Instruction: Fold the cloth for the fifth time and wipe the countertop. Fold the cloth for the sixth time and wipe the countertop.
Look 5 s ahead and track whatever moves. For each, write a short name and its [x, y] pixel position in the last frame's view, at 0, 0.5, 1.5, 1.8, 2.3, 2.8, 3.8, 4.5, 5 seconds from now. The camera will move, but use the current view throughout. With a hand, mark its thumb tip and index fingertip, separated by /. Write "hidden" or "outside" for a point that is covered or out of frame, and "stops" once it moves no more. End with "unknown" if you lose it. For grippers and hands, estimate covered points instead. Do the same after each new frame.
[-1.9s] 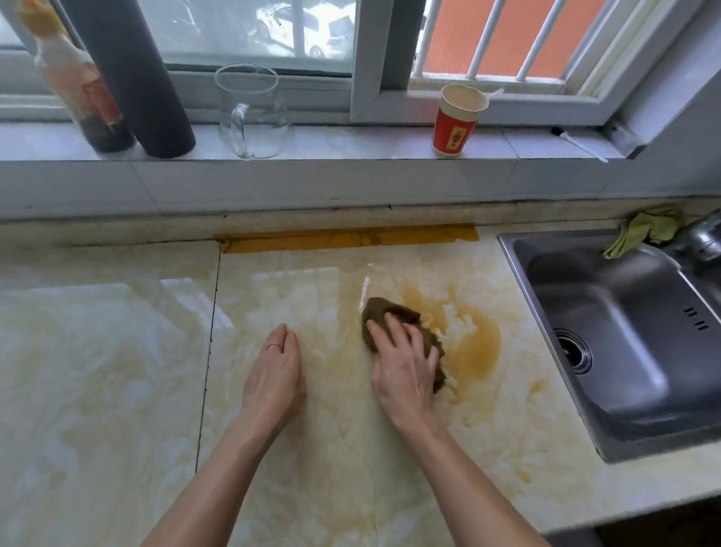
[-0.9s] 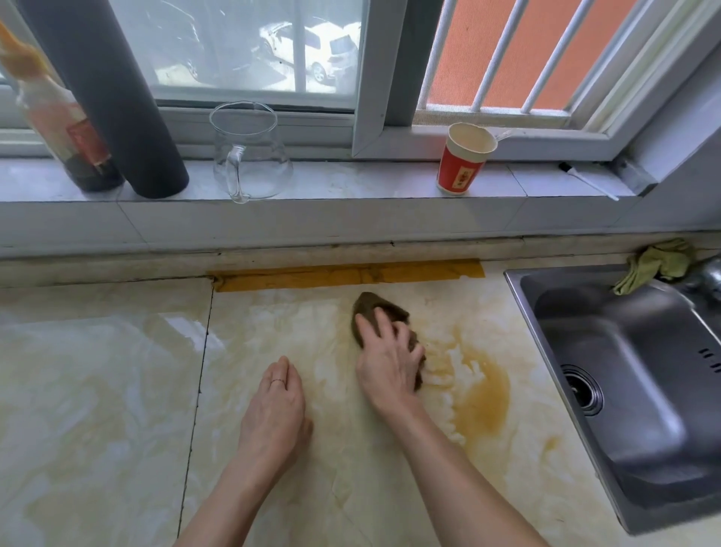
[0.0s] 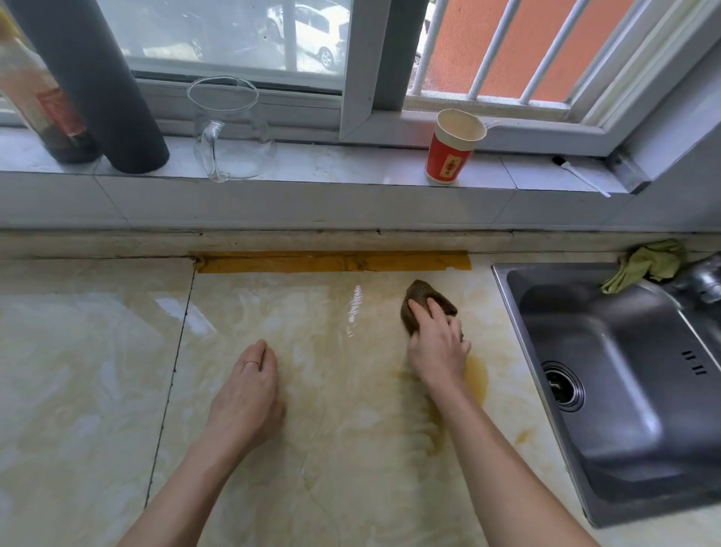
brown ribbed cloth: [429, 312] [410, 360] [387, 437] [367, 477] [351, 539] [375, 532] outside outside [383, 452]
left hand: [281, 388]/[265, 332] [282, 397]/[265, 337] [273, 482]/[257, 422] [257, 500]/[243, 439] [210, 537]/[210, 474] [233, 538]/[233, 476] outside/[176, 512] outside/[180, 504] outside/[167, 513]
right hand: [419, 330]/[415, 294] [411, 399]/[386, 364] [410, 473]/[371, 455] [387, 510]/[331, 482] outside outside outside/[323, 525] outside [364, 492]/[353, 453]

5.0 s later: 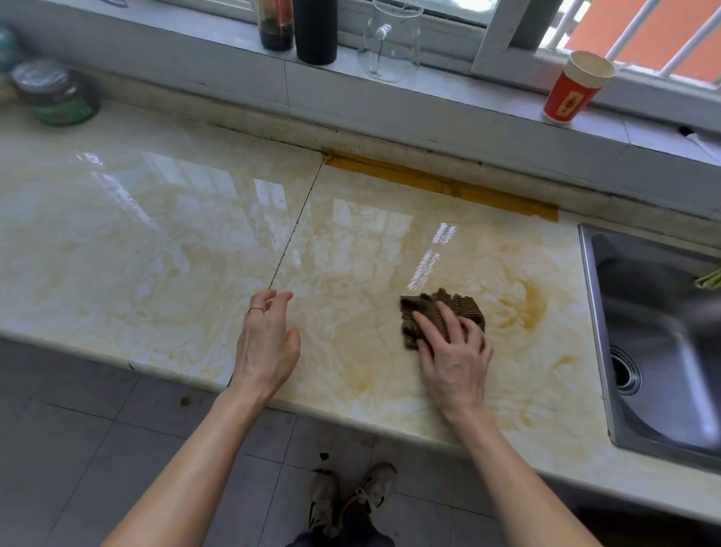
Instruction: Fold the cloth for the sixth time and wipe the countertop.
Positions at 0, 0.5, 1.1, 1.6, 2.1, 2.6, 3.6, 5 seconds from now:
brown ribbed cloth: [442, 319] [383, 360] [455, 317] [444, 322] [359, 349] [426, 353] [462, 349] [373, 367]
left hand: [289, 329]/[286, 293] [299, 336]/[298, 300] [296, 327]/[295, 290] [299, 329]/[299, 294] [288, 324]/[296, 291] [291, 325]/[302, 294] [320, 316]/[330, 286] [306, 328]/[307, 296]
right hand: [419, 343]/[417, 315] [353, 399]/[349, 358] [429, 323]/[422, 303] [402, 329]/[395, 304] [329, 376]/[323, 351] [406, 372]/[394, 344] [456, 370]/[447, 350] [362, 399]/[342, 390]

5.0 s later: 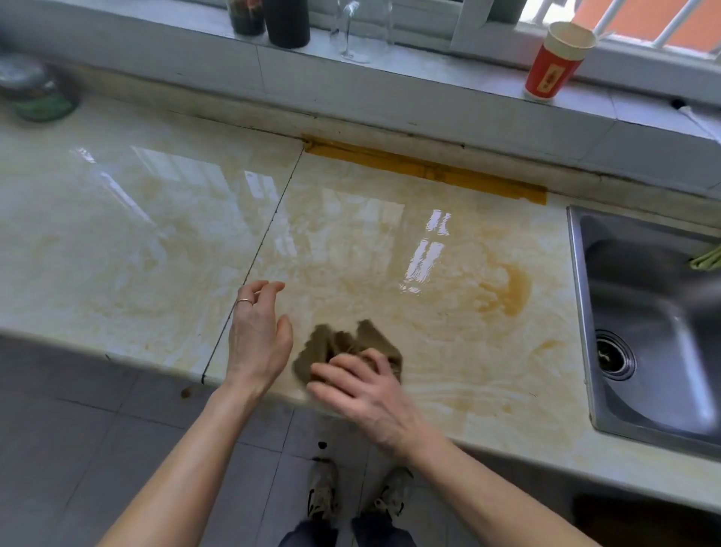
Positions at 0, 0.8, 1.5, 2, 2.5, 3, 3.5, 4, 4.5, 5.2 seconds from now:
brown ribbed cloth: [347, 354] [465, 327] [460, 360] [393, 348] [341, 336] [378, 320] [317, 322] [440, 321] [421, 315] [466, 309]
left hand: [279, 316]/[279, 284] [336, 328]/[344, 294] [342, 325]/[344, 291] [296, 329]/[302, 294] [266, 327]/[268, 294] [260, 314]/[266, 282] [235, 302]/[243, 268] [258, 295]/[267, 266] [314, 305]/[324, 275] [412, 308]/[390, 258]
right hand: [335, 386]/[315, 378] [446, 347]/[440, 324] [436, 386]/[433, 362] [388, 366]/[366, 353] [316, 363]/[306, 334] [368, 330]/[352, 308] [275, 348]/[269, 313] [407, 344]/[401, 306] [399, 338]/[397, 302] [433, 323]/[426, 291]

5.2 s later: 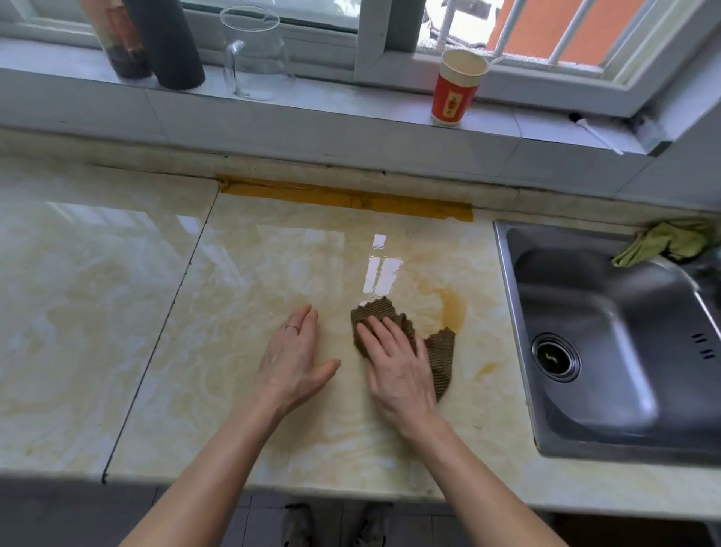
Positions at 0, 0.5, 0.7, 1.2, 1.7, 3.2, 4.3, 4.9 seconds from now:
brown ribbed cloth: [402, 344] [418, 313] [467, 308] [452, 296] [441, 259] [476, 325] [438, 324] [399, 312]
left hand: [342, 354]/[315, 301] [366, 342]/[329, 287] [369, 338]/[331, 288] [360, 313]/[330, 293] [360, 287]/[336, 249] [355, 290]/[334, 273] [350, 290]/[331, 276] [273, 293]/[269, 263]
right hand: [369, 364]/[360, 330] [385, 327]/[381, 295] [431, 301]/[441, 271] [415, 291]/[420, 259] [404, 247]/[418, 221] [436, 313]/[453, 292] [417, 342]/[403, 304] [380, 339]/[359, 311]

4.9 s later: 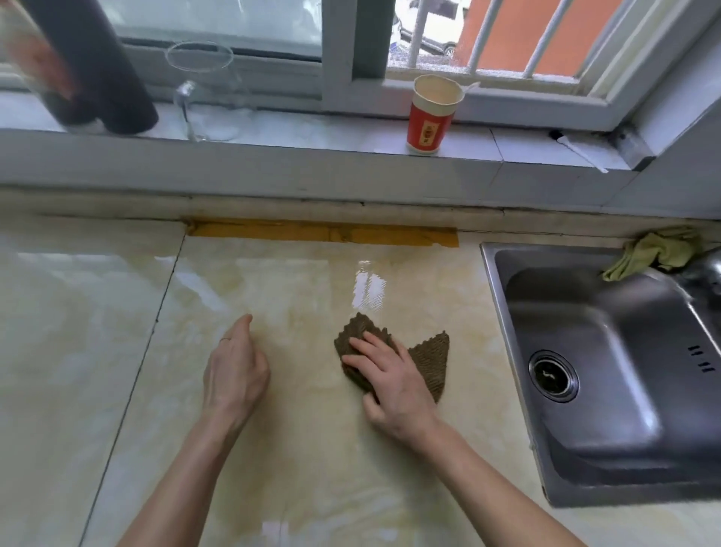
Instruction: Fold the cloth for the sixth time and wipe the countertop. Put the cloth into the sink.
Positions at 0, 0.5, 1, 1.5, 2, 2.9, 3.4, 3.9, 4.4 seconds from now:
brown ribbed cloth: [390, 359] [311, 410] [274, 469] [458, 465] [499, 473] [484, 370] [469, 306] [495, 330] [584, 424]
left hand: [252, 351]/[245, 315] [204, 382]/[188, 345] [181, 464]/[164, 422] [283, 492]/[263, 444] [351, 506]/[329, 457] [392, 453]/[372, 407] [415, 377]/[403, 334] [436, 374]/[425, 335] [539, 371]/[525, 331]
right hand: [372, 393]/[347, 359] [297, 458]/[266, 424] [244, 540]/[208, 496] [416, 509]/[398, 455] [467, 507]/[449, 448] [471, 388]/[450, 347] [452, 315]/[442, 284] [477, 346]/[469, 317] [596, 438]/[569, 408]

